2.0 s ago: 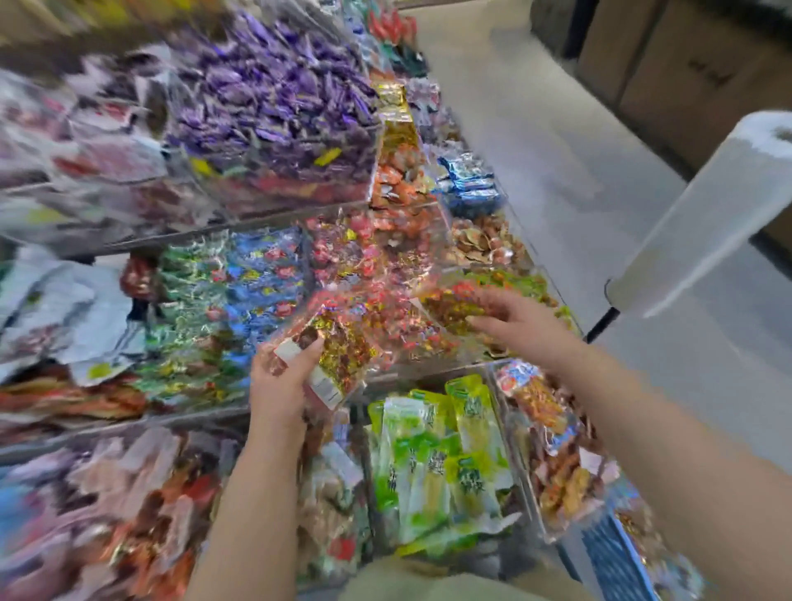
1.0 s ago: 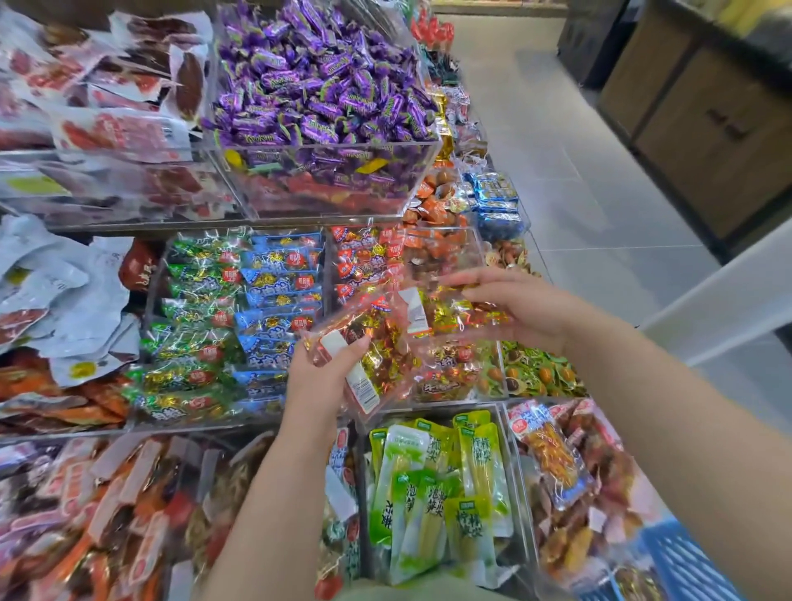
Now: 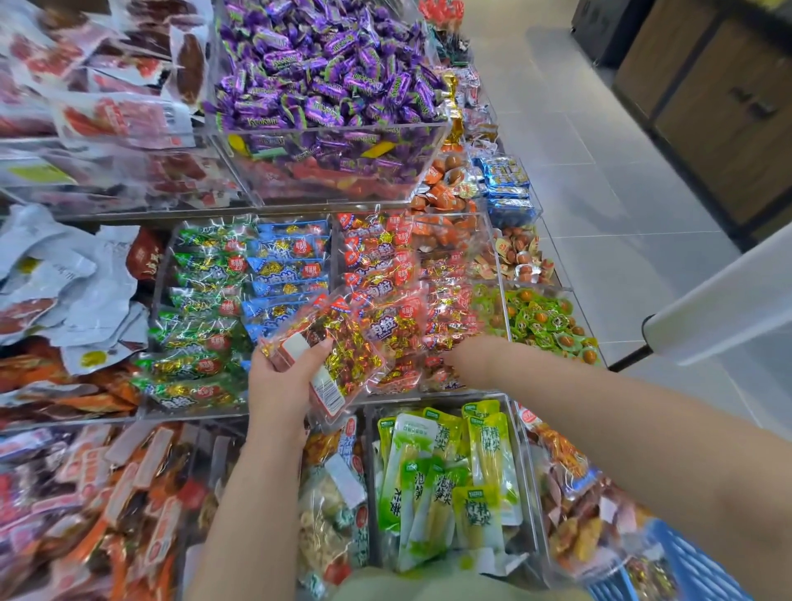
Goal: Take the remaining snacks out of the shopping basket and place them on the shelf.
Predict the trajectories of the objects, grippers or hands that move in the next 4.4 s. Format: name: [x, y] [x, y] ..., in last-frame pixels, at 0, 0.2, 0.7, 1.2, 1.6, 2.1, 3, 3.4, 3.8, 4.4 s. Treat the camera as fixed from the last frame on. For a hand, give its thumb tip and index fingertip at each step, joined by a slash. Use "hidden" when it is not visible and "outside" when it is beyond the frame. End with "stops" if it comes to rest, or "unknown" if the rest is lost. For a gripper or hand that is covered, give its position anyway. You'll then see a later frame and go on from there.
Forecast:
red and gold beef snack packet: [332, 356] [335, 353] [337, 355] [338, 353] [343, 354] [421, 292] [384, 337] [389, 337] [386, 338] [395, 338]
red and gold beef snack packet: hidden hidden hidden hidden hidden [317, 331] [276, 332] [267, 333] [279, 314] [333, 314]
left hand: [327, 340]/[298, 332] [331, 336]/[301, 329] [336, 342]/[307, 330] [334, 339]/[304, 329] [343, 340]/[312, 322] [320, 305]/[300, 309] [268, 303]/[245, 303] [257, 312]/[244, 311] [256, 300]/[251, 292] [319, 313]/[316, 307]
right hand: [467, 368]/[446, 359] [456, 379]/[440, 366] [445, 382]/[455, 364] [449, 378]/[439, 371] [435, 369]/[429, 367] [425, 295]/[442, 241] [382, 342]/[393, 334] [397, 365]/[397, 302] [390, 337]/[394, 319] [405, 296]/[407, 286]

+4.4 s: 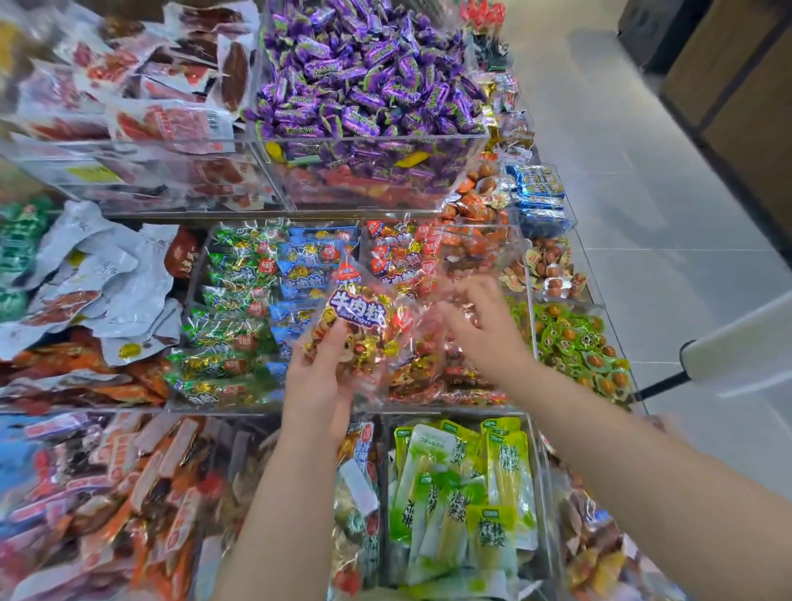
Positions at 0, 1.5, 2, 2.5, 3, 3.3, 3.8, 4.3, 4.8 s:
red and gold beef snack packet: [359, 325] [395, 361] [408, 359] hidden hidden hidden hidden hidden hidden
left hand: [345, 323]/[342, 316] [396, 383]/[390, 310] [464, 380]/[458, 350] outside outside outside outside outside outside
right hand: [431, 309]/[434, 299] [416, 389]/[432, 361] [514, 397]/[513, 391] outside outside outside outside outside outside

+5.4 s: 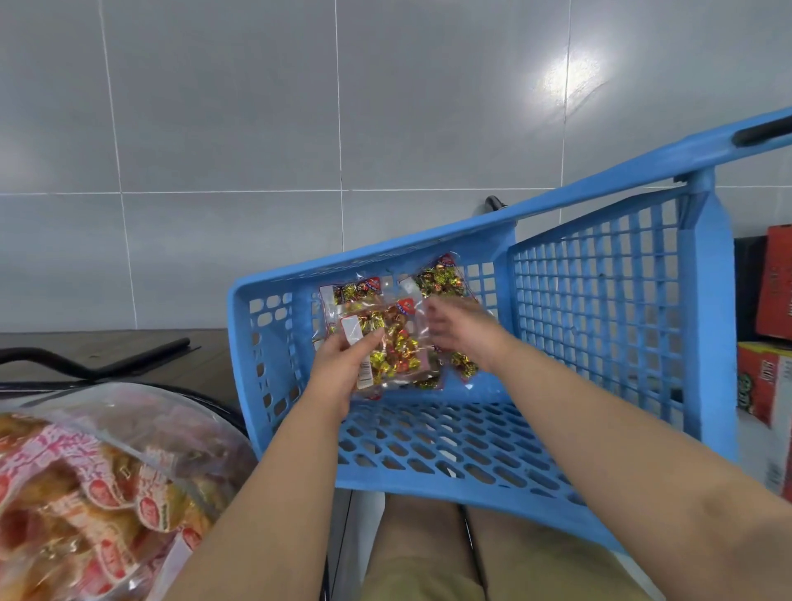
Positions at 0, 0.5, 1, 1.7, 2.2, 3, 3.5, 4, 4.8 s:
red and gold beef snack packet: [390, 341] [365, 340] [370, 348] hidden hidden hidden hidden hidden hidden
red and gold beef snack packet: [441, 280] [433, 293] [443, 307] [361, 348] [349, 369] outside outside outside outside
red and gold beef snack packet: [427, 374] [427, 374] [427, 374] [427, 374] [438, 355] outside outside outside hidden
left hand: [383, 331]/[372, 328] [362, 325]/[344, 340] [360, 332]/[349, 324] [348, 338]/[322, 329] [339, 362]/[305, 351] unknown
right hand: [425, 304]/[421, 308] [427, 299]/[452, 282] [441, 302]/[452, 297] [419, 322]/[429, 310] [441, 369]/[447, 350] outside outside outside unknown

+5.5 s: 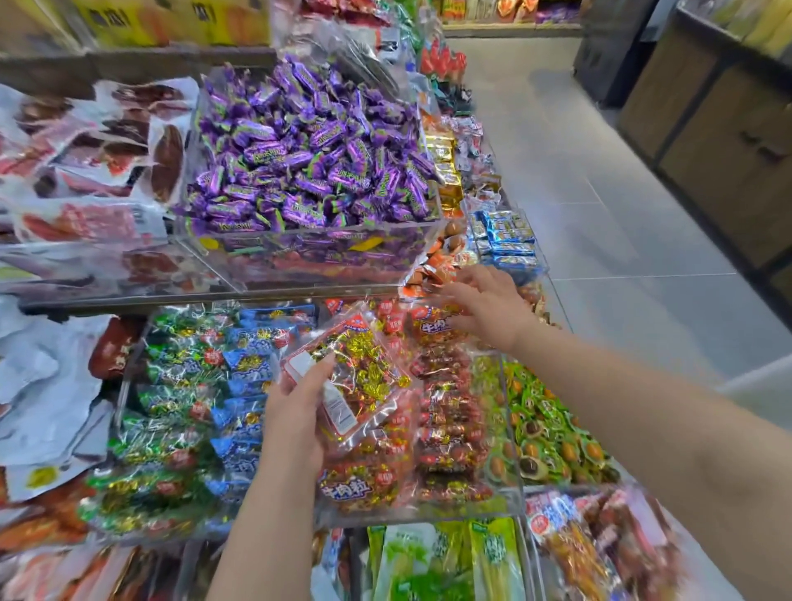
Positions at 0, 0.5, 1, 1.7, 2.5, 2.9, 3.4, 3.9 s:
red and gold beef snack packet: hidden hidden hidden [360, 415] [334, 396] [356, 376] [400, 393] [458, 340]
red and gold beef snack packet: [350, 375] [363, 364] [406, 385] [451, 408] [431, 342] [433, 344] hidden hidden
red and gold beef snack packet: [436, 317] [435, 324] [454, 345] [454, 345] hidden hidden hidden hidden
left hand: [336, 356]/[324, 347] [346, 349]/[336, 346] [382, 371]/[353, 364] [350, 387]/[343, 387] [325, 372]/[321, 378] [340, 354]/[339, 355] [368, 359]/[380, 362] [405, 436]/[380, 379]
right hand: [452, 321]/[443, 293] [449, 309]/[453, 276] [443, 391]/[449, 373] [470, 408]/[471, 390] [439, 342]/[431, 298] [443, 326]/[430, 282] [435, 378]/[399, 369] [475, 337]/[477, 314]

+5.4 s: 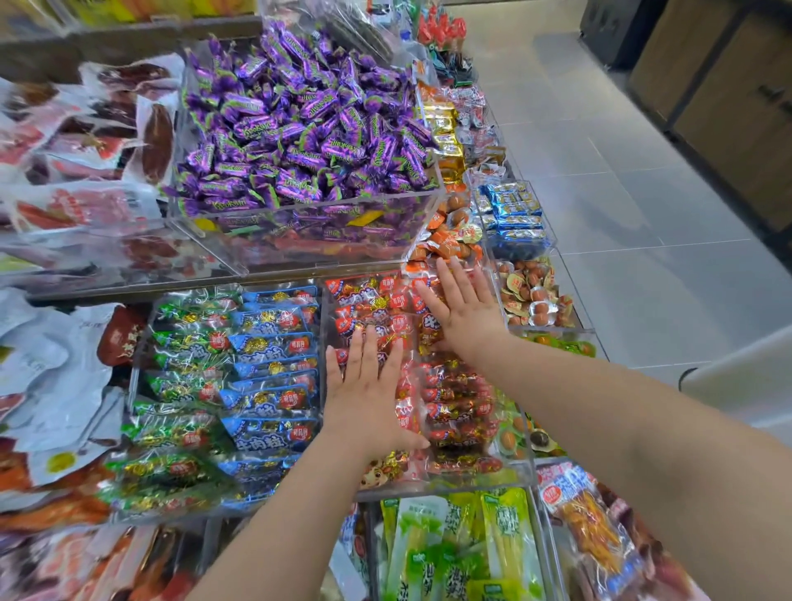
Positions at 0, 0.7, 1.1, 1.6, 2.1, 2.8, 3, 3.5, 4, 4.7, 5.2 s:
left hand: [432, 436]/[394, 331] [435, 431]/[398, 334] [501, 487]/[487, 495] outside outside outside outside outside outside outside outside
right hand: [427, 330]/[429, 271] [442, 349]/[447, 287] [532, 501]/[523, 489] outside outside outside outside outside outside outside outside

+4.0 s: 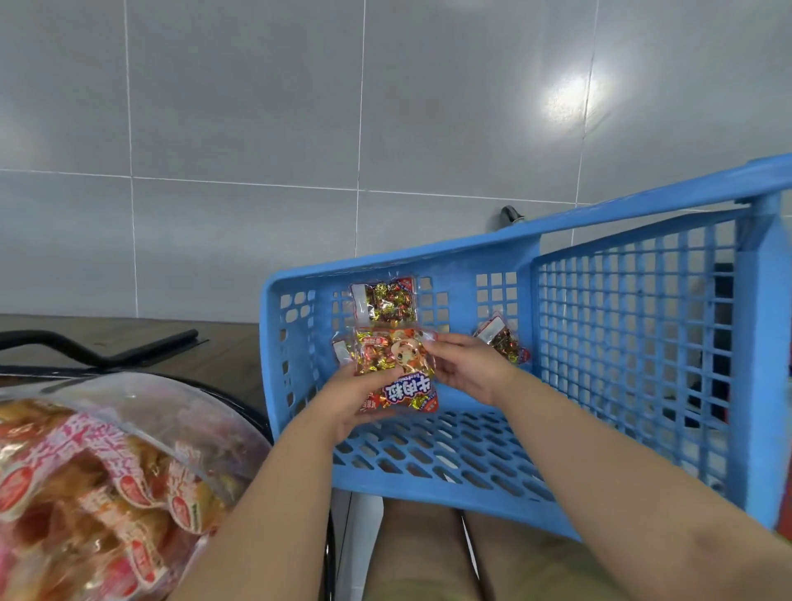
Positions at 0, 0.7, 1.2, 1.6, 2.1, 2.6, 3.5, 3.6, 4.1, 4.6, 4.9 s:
red and gold beef snack packet: [394, 369] [357, 363] [386, 383] [386, 381] [390, 386] [375, 353] [383, 360] [389, 362] [315, 481] outside outside
red and gold beef snack packet: [386, 301] [428, 318] [403, 356] [399, 360] [398, 355] [443, 358] [457, 341] [458, 344] [419, 433] hidden hidden
red and gold beef snack packet: [500, 342] [500, 342] [500, 342] [489, 348] [473, 367] [474, 350] [492, 330] [493, 334] [478, 380] hidden hidden
left hand: [406, 371]/[393, 364] [354, 368]/[345, 358] [412, 358]/[392, 348] [405, 366]/[384, 355] [414, 361]/[394, 354] [445, 313]/[431, 332] [391, 344]/[355, 351] [395, 349]/[366, 349] [313, 483]/[236, 460] outside unknown
right hand: [421, 341]/[415, 343] [427, 317]/[448, 301] [408, 366]/[415, 363] [488, 338]/[514, 370] [476, 360]/[459, 350] [475, 343]/[450, 339] [493, 327]/[474, 331] [494, 333]/[474, 335] [486, 382]/[451, 383] unknown

